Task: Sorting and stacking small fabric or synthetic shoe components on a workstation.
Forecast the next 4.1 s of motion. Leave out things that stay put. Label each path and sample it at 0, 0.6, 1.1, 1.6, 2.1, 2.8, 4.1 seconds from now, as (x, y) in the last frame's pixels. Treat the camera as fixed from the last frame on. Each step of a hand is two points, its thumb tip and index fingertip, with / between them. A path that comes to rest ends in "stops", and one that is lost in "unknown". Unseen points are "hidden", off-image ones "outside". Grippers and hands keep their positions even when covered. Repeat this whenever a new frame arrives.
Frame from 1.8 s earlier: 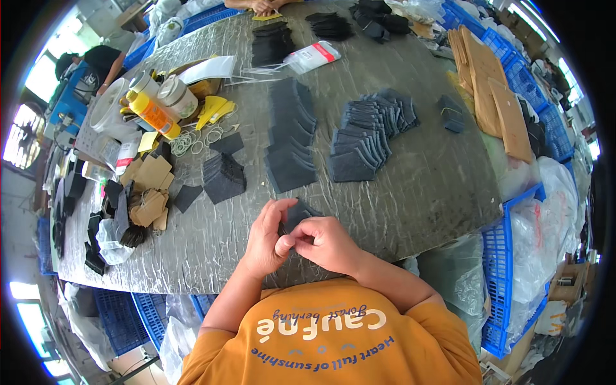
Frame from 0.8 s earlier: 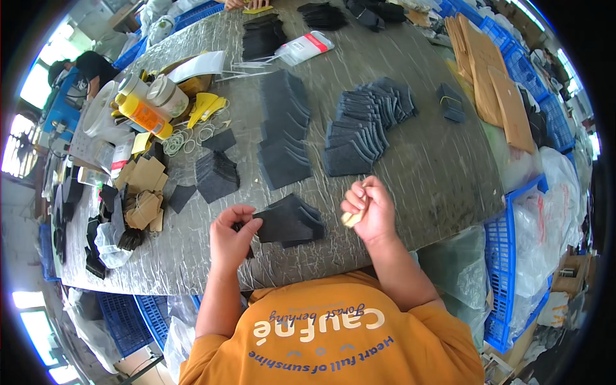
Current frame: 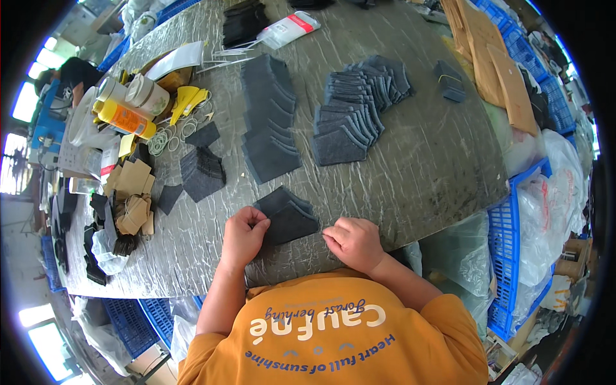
blue-grey fabric shoe piece: (288, 212) (284, 213) (284, 213) (338, 152) stops
black adhesive patch: (287, 222) (284, 222) (285, 220) (338, 156) stops
black adhesive patch: hidden hidden hidden hidden hidden (290, 232) (282, 211)
left hand: (265, 223)/(262, 223) (265, 223)/(262, 222) (265, 222)/(261, 218) (282, 220)/(270, 209) (301, 236)/(295, 219) (280, 241)/(278, 242) (261, 210)/(259, 210)
right hand: (327, 238)/(331, 236) (321, 245)/(311, 235) (316, 245)/(311, 231) (306, 212)/(304, 205) (291, 251)/(292, 250) (319, 201)/(307, 200) (320, 227)/(313, 220)

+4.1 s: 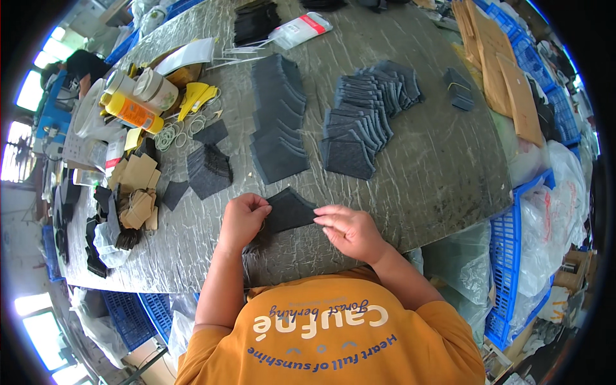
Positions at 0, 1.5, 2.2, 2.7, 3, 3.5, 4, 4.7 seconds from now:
stack of tan paper-backed patches: hidden hidden (230, 232) (247, 243) (258, 248) (275, 258) (239, 237) hidden
crumpled tan backing paper: hidden hidden (320, 227) (303, 246) (305, 249) (314, 264) (362, 218) hidden
blue-grey fabric shoe piece: (290, 208) (342, 163) stops
black adhesive patch: (289, 212) (342, 166) stops
black adhesive patch: hidden hidden hidden hidden hidden (289, 253) (278, 219) (293, 215)
pale rubber band: hidden (218, 209) (195, 121) stops
left hand: (267, 210)/(264, 210) (207, 222)/(204, 218) (241, 193)/(230, 170) (273, 216)/(282, 205) (292, 230)/(292, 218) (274, 236)/(281, 230) (253, 221)/(248, 222) (272, 208)/(268, 209)
right hand: (325, 229)/(319, 222) (304, 223)/(300, 208) (302, 230)/(300, 222) (286, 254)/(284, 253) (291, 259)/(292, 258) (292, 240)/(293, 244) (371, 190)/(373, 191) (327, 235)/(330, 236)

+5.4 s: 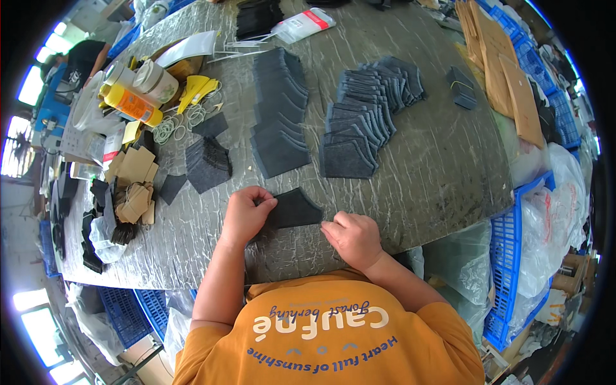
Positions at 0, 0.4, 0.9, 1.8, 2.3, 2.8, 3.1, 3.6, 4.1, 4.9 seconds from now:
stack of tan paper-backed patches: hidden hidden hidden hidden hidden hidden hidden (288, 252) (252, 237) hidden
crumpled tan backing paper: hidden hidden hidden hidden (354, 170) (332, 213) (316, 241) (332, 259) (357, 224) (342, 227)
blue-grey fabric shoe piece: (295, 207) (294, 207) (293, 207) (298, 218) (330, 174) (344, 160) stops
blue-grey fabric shoe piece: hidden hidden hidden hidden (281, 159) (292, 204) stops
black adhesive patch: (293, 210) (292, 210) (293, 208) (298, 218) (330, 176) (344, 162) stops
black adhesive patch: hidden hidden hidden hidden hidden hidden hidden (309, 256) (286, 210) (287, 212)
left hand: (272, 202)/(268, 202) (272, 203)/(269, 202) (273, 205)/(267, 203) (281, 212)/(276, 210) (286, 183)/(277, 177) (301, 223)/(293, 195) (312, 240)/(304, 209) (300, 237)/(300, 223) (258, 208)/(257, 210) (264, 208)/(264, 209)
right hand: (328, 232)/(332, 233) (329, 233)/(328, 230) (324, 230)/(316, 222) (318, 241)/(313, 235) (340, 173)/(344, 156) (308, 224)/(306, 217) (299, 251)/(300, 251) (313, 229)/(305, 233) (364, 186)/(367, 188) (325, 222)/(326, 219)

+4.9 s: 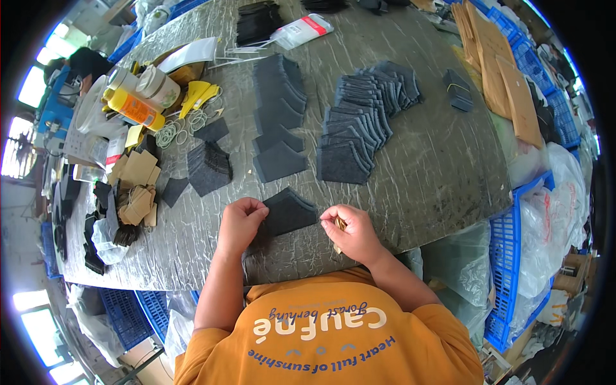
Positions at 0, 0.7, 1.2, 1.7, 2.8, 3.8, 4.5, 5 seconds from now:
crumpled tan backing paper: (340, 229) (329, 234) (329, 235) hidden hidden hidden hidden hidden
right hand: (324, 224)/(324, 221) (319, 232)/(320, 227) (320, 232)/(320, 227) (310, 248)/(301, 228) (323, 248)/(323, 244) (322, 244)/(321, 240) (320, 244)/(321, 240) (311, 241)/(305, 229)

